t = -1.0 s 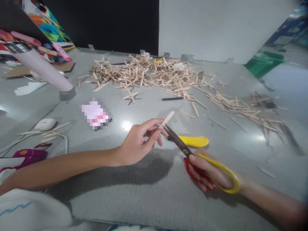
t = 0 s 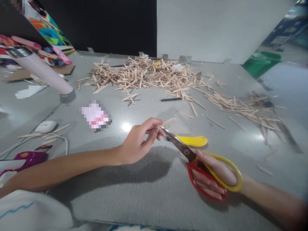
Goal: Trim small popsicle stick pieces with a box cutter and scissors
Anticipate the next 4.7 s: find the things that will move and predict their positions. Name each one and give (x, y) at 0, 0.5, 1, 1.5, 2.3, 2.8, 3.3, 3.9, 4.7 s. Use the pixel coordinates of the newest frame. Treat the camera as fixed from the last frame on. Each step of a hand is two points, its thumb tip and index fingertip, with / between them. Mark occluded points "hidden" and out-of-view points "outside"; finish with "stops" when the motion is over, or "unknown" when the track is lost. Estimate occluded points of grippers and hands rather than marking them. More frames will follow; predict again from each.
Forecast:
yellow and red handled scissors: (198, 162) (195, 159) (194, 158) (199, 152) (194, 158) (194, 158) (194, 160) (194, 154) (195, 160)
wooden popsicle stick: (165, 124) (163, 129) (162, 129) (162, 123) (164, 126) (162, 129) (163, 130) (157, 122) (153, 117)
left hand: (159, 130)/(163, 128) (158, 133)/(163, 134) (155, 134)/(160, 136) (158, 130)/(161, 129) (159, 129)/(160, 129) (157, 132)/(160, 132) (157, 133)/(160, 133) (160, 126)/(157, 125) (161, 119)/(158, 124)
right hand: (191, 148)/(209, 183) (183, 153)/(202, 179) (181, 156)/(204, 177) (194, 146)/(208, 174) (184, 154)/(201, 179) (182, 155)/(202, 179) (181, 158)/(206, 183) (183, 148)/(198, 174) (182, 158)/(200, 182)

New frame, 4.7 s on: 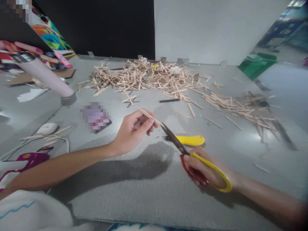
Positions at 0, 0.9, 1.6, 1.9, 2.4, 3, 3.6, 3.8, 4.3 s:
yellow and red handled scissors: (193, 158) (193, 162) (193, 164) (193, 164) (191, 164) (192, 164) (191, 164) (190, 166) (189, 166)
wooden popsicle stick: (151, 117) (155, 125) (156, 127) (155, 127) (156, 126) (156, 125) (157, 128) stops
left hand: (158, 119)/(156, 124) (160, 127)/(155, 123) (158, 135)/(160, 120) (157, 135)/(160, 121) (157, 137)/(157, 124) (156, 138)/(157, 121) (155, 138)/(158, 123) (156, 139)/(158, 124) (160, 138)/(158, 126)
right hand: (179, 156)/(198, 180) (179, 159)/(195, 179) (178, 163)/(194, 180) (178, 162)/(194, 179) (177, 164)/(193, 180) (179, 162)/(194, 181) (175, 164)/(194, 181) (173, 167)/(194, 183) (174, 164)/(196, 183)

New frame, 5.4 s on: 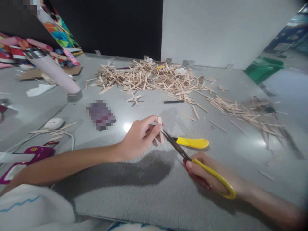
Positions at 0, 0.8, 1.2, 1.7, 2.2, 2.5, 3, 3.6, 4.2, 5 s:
wooden popsicle stick: (161, 129) (161, 132) (161, 129) (162, 129) (161, 128) (161, 129) (162, 130) (165, 125) (165, 126) (167, 134)
left hand: (165, 123)/(163, 131) (162, 130)/(163, 135) (164, 126)/(163, 133) (163, 128)/(162, 134) (166, 125)/(163, 135) (167, 126)/(164, 135) (165, 129)/(163, 138) (164, 134)/(169, 129) (161, 133)/(165, 136) (158, 136)/(170, 136)
right hand: (180, 166)/(200, 182) (177, 166)/(200, 187) (177, 165)/(200, 182) (179, 168)/(206, 191) (179, 169)/(199, 181) (180, 164)/(203, 185) (180, 164)/(201, 183) (188, 153)/(208, 178) (188, 157)/(203, 179) (183, 162)/(208, 182)

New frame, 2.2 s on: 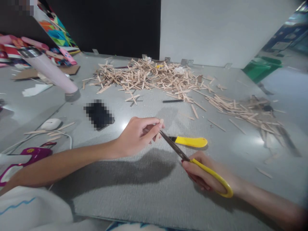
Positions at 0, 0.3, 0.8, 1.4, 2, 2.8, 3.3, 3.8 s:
yellow and red handled scissors: (193, 164) (194, 163) (193, 162) (196, 158) (194, 159) (194, 160) (194, 160) (193, 154)
wooden popsicle stick: (160, 128) (160, 128) (161, 130) (163, 124) (164, 126) (166, 134) (163, 129) (157, 121)
left hand: (165, 124)/(162, 134) (166, 125)/(162, 135) (164, 129)/(162, 138) (163, 133)/(167, 129) (160, 133)/(163, 135) (156, 136)/(169, 136) (158, 132)/(166, 135) (158, 125)/(161, 125)
right hand: (178, 168)/(198, 180) (178, 163)/(201, 184) (179, 163)/(200, 182) (186, 152)/(207, 177) (187, 156)/(202, 178) (182, 161)/(207, 181) (186, 158)/(204, 175) (188, 150)/(202, 169)

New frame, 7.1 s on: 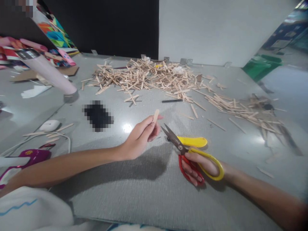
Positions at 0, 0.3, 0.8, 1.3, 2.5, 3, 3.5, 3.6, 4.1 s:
left hand: (157, 122)/(164, 120) (155, 122)/(163, 123) (159, 125)/(166, 123) (155, 122)/(161, 122) (158, 124)/(156, 134) (157, 123)/(155, 133) (155, 123)/(156, 132) (154, 125)/(157, 127) (160, 124)/(157, 112)

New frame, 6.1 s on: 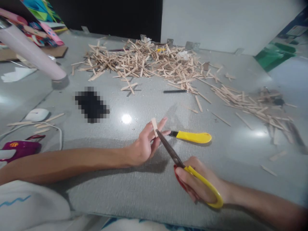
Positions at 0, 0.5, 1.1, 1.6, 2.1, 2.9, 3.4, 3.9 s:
yellow and red handled scissors: (184, 171) (190, 165) (187, 164) (197, 159) (198, 157) (198, 157) (204, 152) hidden
wooden popsicle stick: (155, 127) (156, 125) (158, 124) (160, 124) (160, 122) (161, 124) (164, 123) (161, 116)
left hand: (160, 141)/(160, 124) (162, 141)/(160, 118) (162, 141)/(161, 119) (163, 141)/(164, 118) (163, 139)/(165, 117) (162, 140)/(166, 119) (160, 135)/(168, 122) (155, 121)/(163, 121)
right hand: (170, 174)/(191, 193) (174, 170)/(195, 186) (171, 166)/(190, 182) (182, 157)/(212, 187) (183, 160)/(204, 173) (184, 157)/(213, 186) (189, 152)/(225, 177) unknown

